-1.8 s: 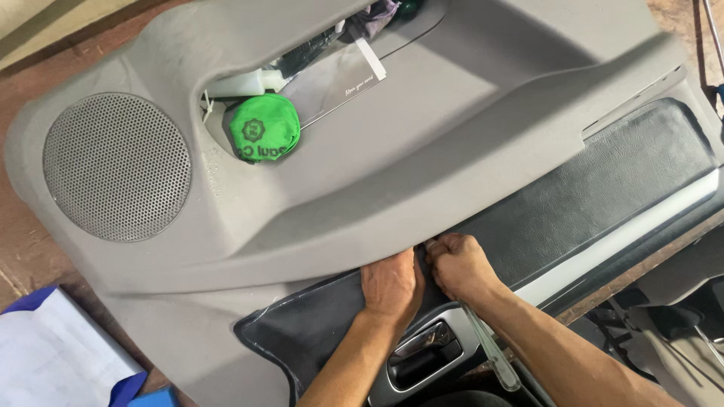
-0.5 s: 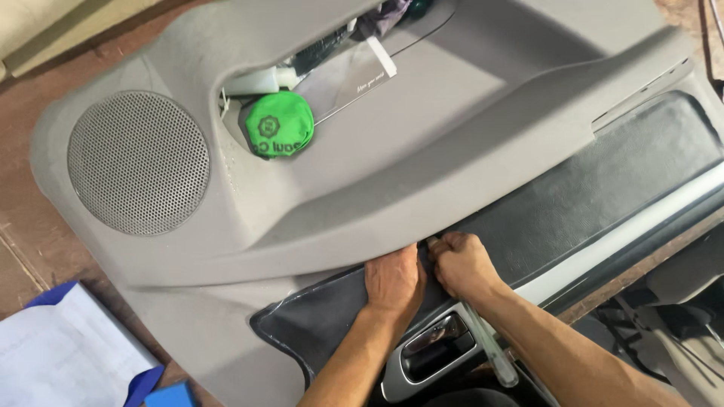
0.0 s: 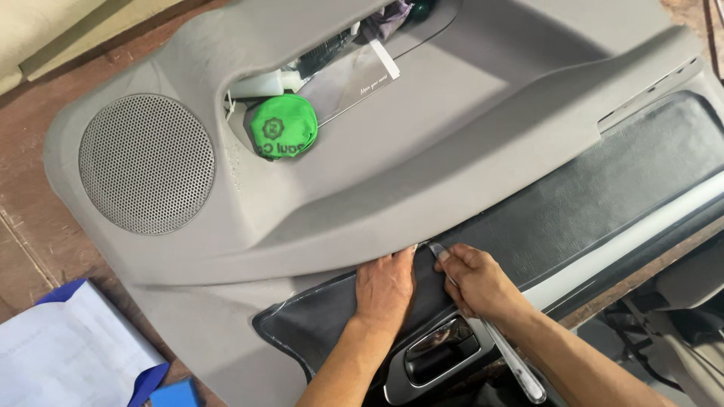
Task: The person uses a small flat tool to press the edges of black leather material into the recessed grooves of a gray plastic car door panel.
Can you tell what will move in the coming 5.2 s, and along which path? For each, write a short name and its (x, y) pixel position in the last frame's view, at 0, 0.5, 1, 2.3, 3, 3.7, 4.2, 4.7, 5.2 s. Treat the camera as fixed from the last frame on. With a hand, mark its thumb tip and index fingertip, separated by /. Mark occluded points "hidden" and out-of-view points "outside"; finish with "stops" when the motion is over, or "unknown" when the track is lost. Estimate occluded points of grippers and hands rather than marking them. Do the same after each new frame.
flat metal trim tool: (489, 326) (485, 312) (500, 340) (473, 338) (471, 321) (523, 361) (521, 286) (515, 254) (544, 301)
left hand: (410, 248)/(408, 237) (409, 256)/(411, 239) (403, 249)/(407, 234) (391, 250)/(397, 233) (397, 262)/(402, 240) (396, 252)/(402, 229) (400, 238)/(399, 223) (388, 242)/(386, 227) (454, 243)/(446, 230)
right hand: (443, 252)/(438, 272) (430, 246)/(432, 269) (444, 265)/(441, 285) (430, 268)/(422, 283) (419, 250)/(421, 272) (485, 286)/(475, 300) (517, 261)/(498, 272) (511, 248)/(509, 265) (498, 240)/(490, 260)

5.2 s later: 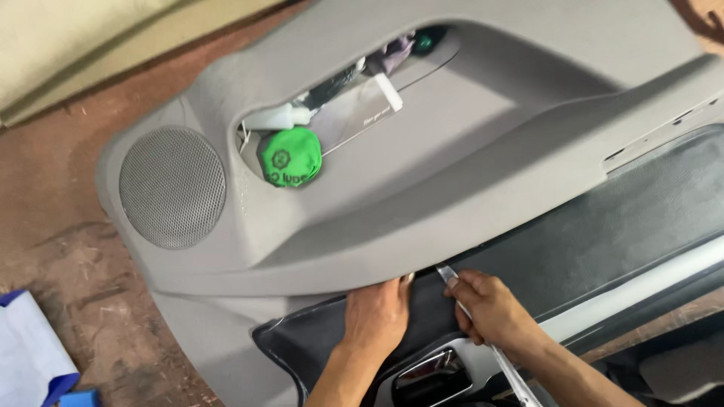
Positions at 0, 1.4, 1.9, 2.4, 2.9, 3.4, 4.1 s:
left hand: (409, 280)/(405, 266) (426, 270)/(423, 259) (433, 264)/(424, 255) (431, 270)/(427, 260) (434, 261)/(427, 253) (427, 262)/(430, 251) (438, 256)/(437, 244)
right hand: (456, 281)/(448, 300) (445, 269)/(442, 291) (456, 273)/(451, 295) (449, 262)/(446, 286) (457, 274)/(452, 295) (452, 261)/(449, 284) (458, 261)/(454, 284)

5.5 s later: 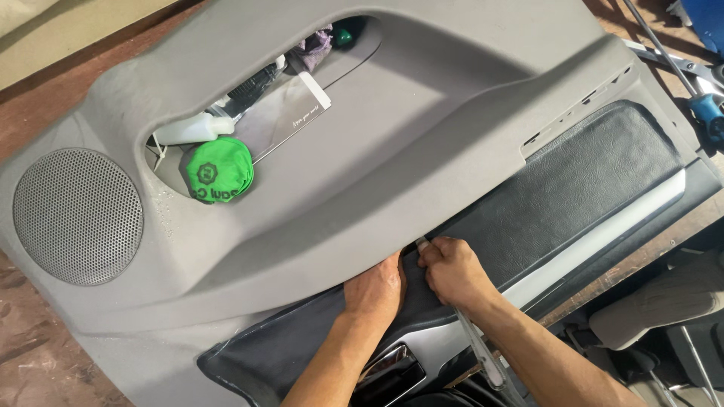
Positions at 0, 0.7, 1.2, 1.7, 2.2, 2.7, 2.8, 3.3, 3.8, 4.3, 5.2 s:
flat metal trim tool: (463, 317) (457, 321) (455, 343) (432, 335) (431, 343) (440, 356) (437, 354) (430, 338) (432, 334) (436, 349) (429, 358)
left hand: (394, 252)/(401, 238) (379, 263)/(384, 241) (370, 267)/(366, 255) (362, 270)/(364, 255) (366, 268)/(362, 258) (366, 266)/(359, 253) (368, 267)/(361, 255) (369, 267)/(357, 256) (368, 267)/(359, 259) (364, 267)/(356, 254) (357, 275)/(351, 259)
right hand: (423, 243)/(422, 268) (416, 244)/(416, 270) (415, 273)/(409, 293) (390, 263)/(390, 285) (391, 273)/(388, 295) (391, 285)/(391, 306) (391, 282)/(391, 303) (389, 270)/(385, 293) (388, 268)/(385, 292) (388, 278)/(389, 300) (385, 288)/(385, 311)

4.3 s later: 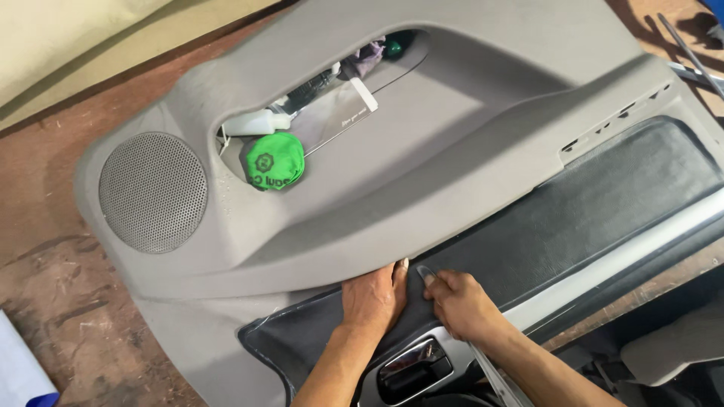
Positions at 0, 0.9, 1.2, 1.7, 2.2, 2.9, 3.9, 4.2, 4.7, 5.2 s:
flat metal trim tool: (472, 347) (464, 355) (455, 344) (468, 363) (453, 349) (443, 351) (444, 372) (435, 352) (424, 352) (435, 358)
left hand: (406, 263)/(399, 250) (398, 269)/(393, 255) (400, 268)/(389, 257) (399, 266)/(388, 256) (379, 276)/(381, 260) (381, 302)/(380, 263) (372, 300)/(369, 258) (373, 307)/(369, 261) (376, 291)/(374, 260) (374, 298)/(377, 261)
right hand: (427, 276)/(427, 297) (424, 284)/(422, 307) (420, 272)/(417, 295) (421, 290)/(421, 316) (417, 278)/(413, 301) (415, 288)/(408, 305) (411, 300)/(405, 322) (402, 281)/(399, 302) (398, 277)/(398, 290) (402, 285)/(399, 306)

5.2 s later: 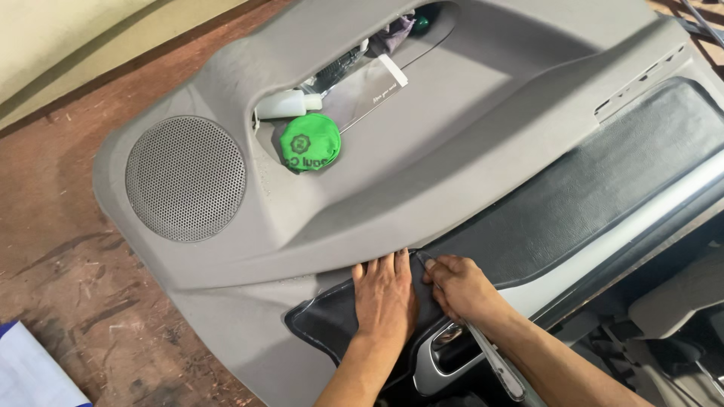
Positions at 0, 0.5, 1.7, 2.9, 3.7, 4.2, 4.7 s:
flat metal trim tool: (472, 329) (464, 323) (535, 356) (543, 300) (544, 311) (627, 349) (593, 342)
left hand: (400, 279)/(400, 242) (404, 283)/(400, 240) (513, 281)/(488, 233) (442, 264)/(418, 238) (421, 302)/(414, 281) (411, 305)/(407, 287) unknown
right hand: (429, 262)/(427, 284) (423, 259)/(419, 279) (524, 320)/(512, 327) (537, 297)/(537, 301) (536, 306)/(532, 308) (608, 333)/(613, 342) (622, 348)/(627, 361)

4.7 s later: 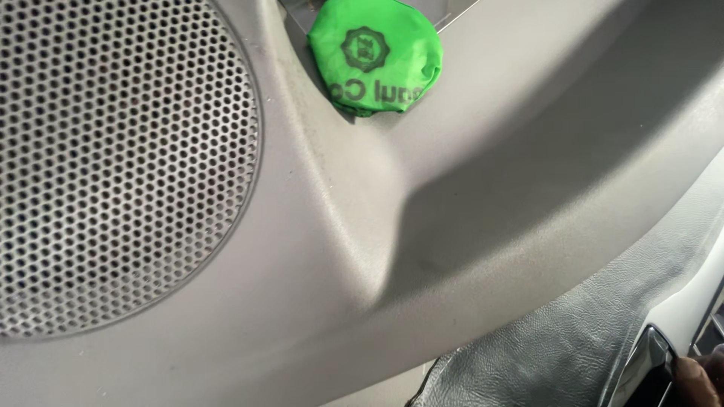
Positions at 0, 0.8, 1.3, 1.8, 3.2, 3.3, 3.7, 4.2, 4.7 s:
flat metal trim tool: (644, 356) (605, 376) (515, 376) outside outside outside outside outside outside
right hand: (660, 348)/(665, 361) (595, 372)/(602, 365) (510, 361)/(512, 356) outside/(559, 365) (520, 357)/(534, 401) (519, 353)/(532, 397) (496, 340)/(503, 377) (485, 329)/(491, 367) (559, 364)/(538, 393)

